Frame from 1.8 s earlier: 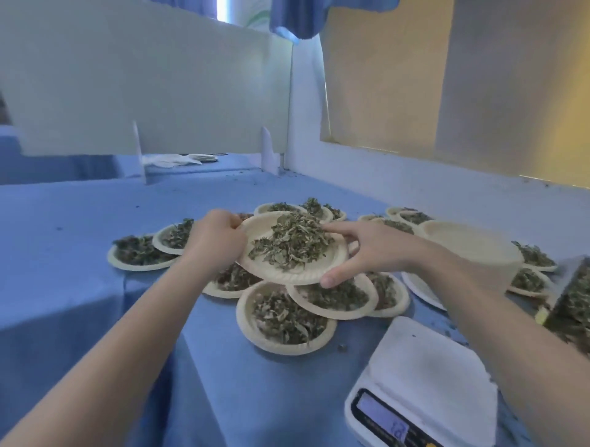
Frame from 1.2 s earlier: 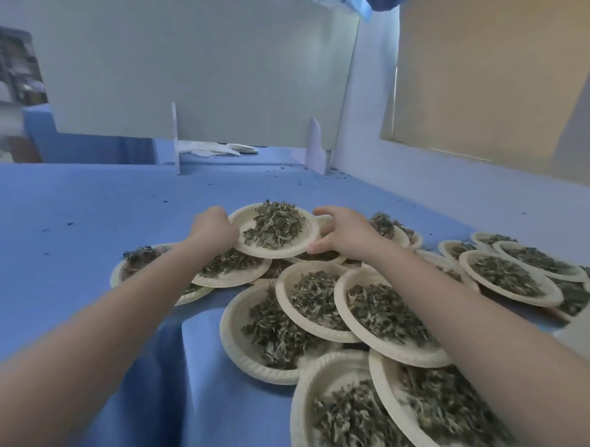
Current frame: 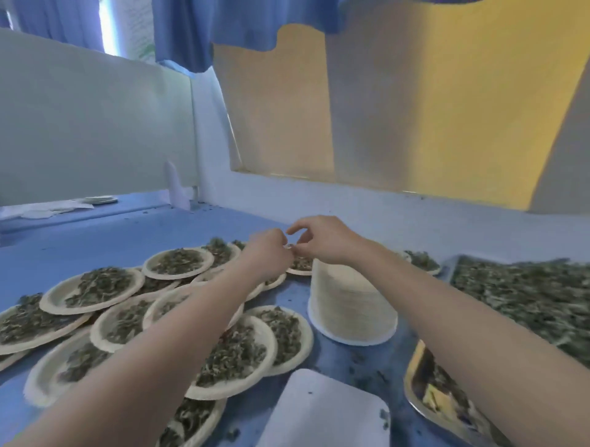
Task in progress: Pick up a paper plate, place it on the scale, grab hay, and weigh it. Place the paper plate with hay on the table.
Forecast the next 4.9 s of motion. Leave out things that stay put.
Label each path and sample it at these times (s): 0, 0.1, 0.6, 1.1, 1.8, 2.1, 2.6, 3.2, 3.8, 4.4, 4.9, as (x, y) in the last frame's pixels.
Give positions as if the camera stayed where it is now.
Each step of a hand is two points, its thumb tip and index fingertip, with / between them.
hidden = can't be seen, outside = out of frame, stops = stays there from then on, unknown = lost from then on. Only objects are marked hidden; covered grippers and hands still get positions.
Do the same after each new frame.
beige paper plate: (352, 268) (352, 268) (360, 269) (359, 241) (327, 411) (329, 415) (329, 425) stops
left hand: (286, 244)/(283, 236) (319, 246)/(315, 239) (316, 266)/(319, 266) (304, 239)/(312, 234) (265, 406)/(261, 410) (284, 389)/(265, 365) (239, 393)/(260, 412) (237, 410)/(251, 411) (265, 408)/(272, 391) (404, 392)/(403, 372) (473, 377)/(465, 356)
right hand: (288, 249)/(286, 234) (329, 252)/(325, 240) (391, 276)/(409, 272) (394, 240)/(409, 241) (378, 393)/(381, 396) (367, 390)/(374, 381) (369, 378)/(382, 407) (371, 378)/(369, 397) outside/(340, 385) outside/(391, 358) (518, 433)/(496, 341)

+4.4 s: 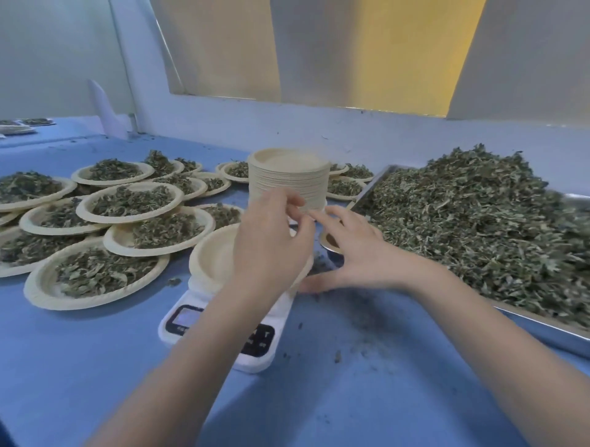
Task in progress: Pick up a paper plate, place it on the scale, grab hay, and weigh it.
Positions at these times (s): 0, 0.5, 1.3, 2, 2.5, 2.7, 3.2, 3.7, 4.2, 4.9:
beige paper plate: (230, 258) (230, 258) (230, 258) (230, 258) (230, 258) (230, 258) (230, 258) (230, 258) (253, 255) (74, 148)
handful of dried green hay: hidden (398, 233) (384, 235) (352, 174) (248, 248) (247, 253) (247, 253) (247, 253) (248, 247) (67, 140)
left hand: (302, 211)/(303, 199) (374, 230)/(371, 217) (386, 258)/(377, 235) (342, 203)/(350, 187) (240, 241)/(245, 191) (229, 218)/(244, 177) (209, 214)/(221, 197) (200, 232)/(203, 218) (188, 232)/(206, 217) outside
right hand: (296, 291)/(303, 206) (398, 257)/(396, 206) (384, 255)/(374, 225) (347, 192)/(337, 160) (241, 245)/(236, 215) (248, 211)/(249, 197) (235, 217)/(238, 211) (250, 242)/(264, 209) (296, 296)/(270, 209) (153, 162)/(149, 155)

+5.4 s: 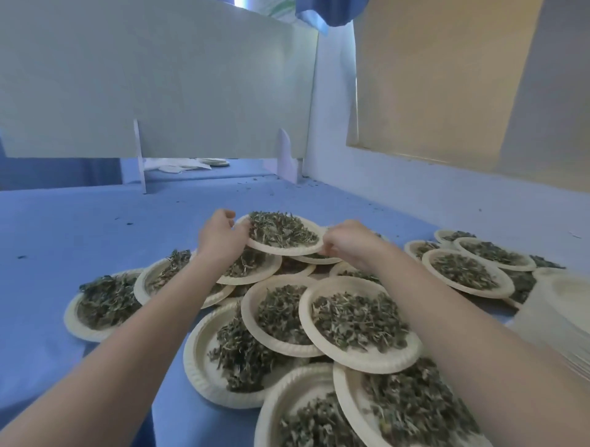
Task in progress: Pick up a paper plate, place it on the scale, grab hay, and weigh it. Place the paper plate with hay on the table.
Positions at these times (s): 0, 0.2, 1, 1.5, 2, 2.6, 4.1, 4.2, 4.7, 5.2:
beige paper plate: (279, 233) (275, 242) (283, 247) stops
beige paper plate: (570, 302) (570, 302) (570, 302) (570, 302) outside outside outside stops
handful of dried green hay: (279, 229) (274, 239) (285, 245) stops
left hand: (247, 214)/(233, 210) (235, 232)/(229, 220) (282, 230)/(288, 212) (586, 268)/(557, 244) (553, 303)/(548, 306) outside outside outside outside outside
right hand: (330, 252)/(333, 239) (320, 263)/(324, 253) (332, 236)/(329, 219) outside/(579, 271) outside outside outside outside unknown

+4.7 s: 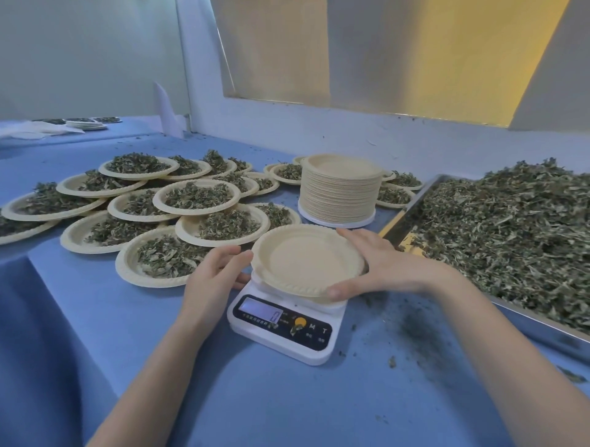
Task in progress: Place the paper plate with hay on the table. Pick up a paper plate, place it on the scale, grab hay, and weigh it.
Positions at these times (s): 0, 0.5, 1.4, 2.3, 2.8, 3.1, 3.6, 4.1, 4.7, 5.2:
handful of dried green hay: hidden hidden (482, 278) (471, 260) (379, 193) (310, 225) (311, 254) stops
left hand: (248, 253)/(246, 250) (404, 251)/(401, 219) (472, 288)/(455, 249) (465, 284)/(458, 256) (368, 219)/(372, 202) (301, 245)/(311, 213) (285, 222)/(299, 210) (291, 226)/(310, 215) (440, 254)/(442, 237) (422, 269)/(418, 255)
right hand: (328, 295)/(334, 226) (402, 245)/(399, 196) (508, 304)/(492, 269) (471, 285)/(467, 261) (370, 221)/(367, 202) (317, 251)/(306, 225) (309, 230)/(307, 213) (308, 229)/(306, 217) (444, 250)/(432, 247) (460, 250)/(425, 238)

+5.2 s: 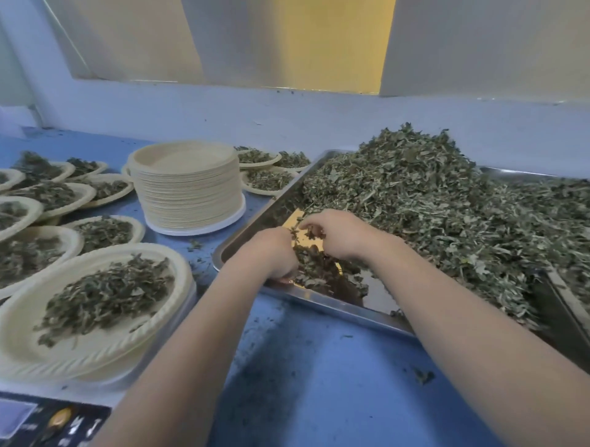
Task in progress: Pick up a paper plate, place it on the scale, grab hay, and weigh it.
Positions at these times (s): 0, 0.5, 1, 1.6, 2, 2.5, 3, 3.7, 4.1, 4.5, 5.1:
beige paper plate: (92, 309) (92, 309) (92, 309) (92, 309) (92, 309) (92, 309) (92, 309) (63, 272) outside outside outside
handful of dried green hay: (106, 297) (106, 297) (106, 297) (106, 297) (106, 297) (106, 297) (106, 297) (70, 260) outside outside outside
pinch of dried green hay: (311, 260) (299, 261) (258, 202) hidden hidden hidden hidden hidden hidden hidden hidden
left hand: (284, 270)/(285, 251) (282, 271)/(286, 267) (229, 210)/(240, 206) (21, 241)/(50, 234) outside outside (2, 285)/(8, 265) outside outside outside outside
right hand: (328, 237)/(295, 228) (292, 285)/(285, 261) (240, 226)/(235, 210) (70, 251)/(73, 234) (83, 220)/(90, 237) (114, 224)/(102, 238) (90, 257)/(111, 231) (146, 288)/(133, 218) (54, 190)/outside outside outside

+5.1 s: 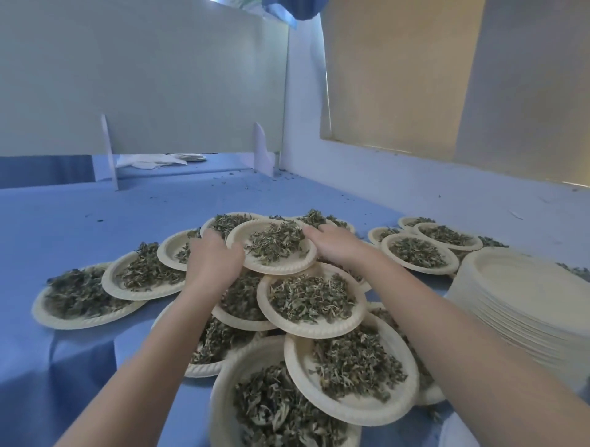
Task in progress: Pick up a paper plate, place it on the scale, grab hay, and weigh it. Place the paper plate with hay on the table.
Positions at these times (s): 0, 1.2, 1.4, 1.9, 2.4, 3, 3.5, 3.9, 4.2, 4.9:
beige paper plate: (535, 289) (546, 289) (564, 284) outside outside outside outside stops
left hand: (235, 239)/(226, 243) (474, 280)/(483, 278) (477, 270)/(492, 277) (478, 315)/(484, 326) outside/(417, 423) outside outside/(416, 446) outside outside outside
right hand: (302, 222)/(313, 227) outside/(588, 308) outside outside outside outside/(570, 417) outside/(576, 441) outside outside outside

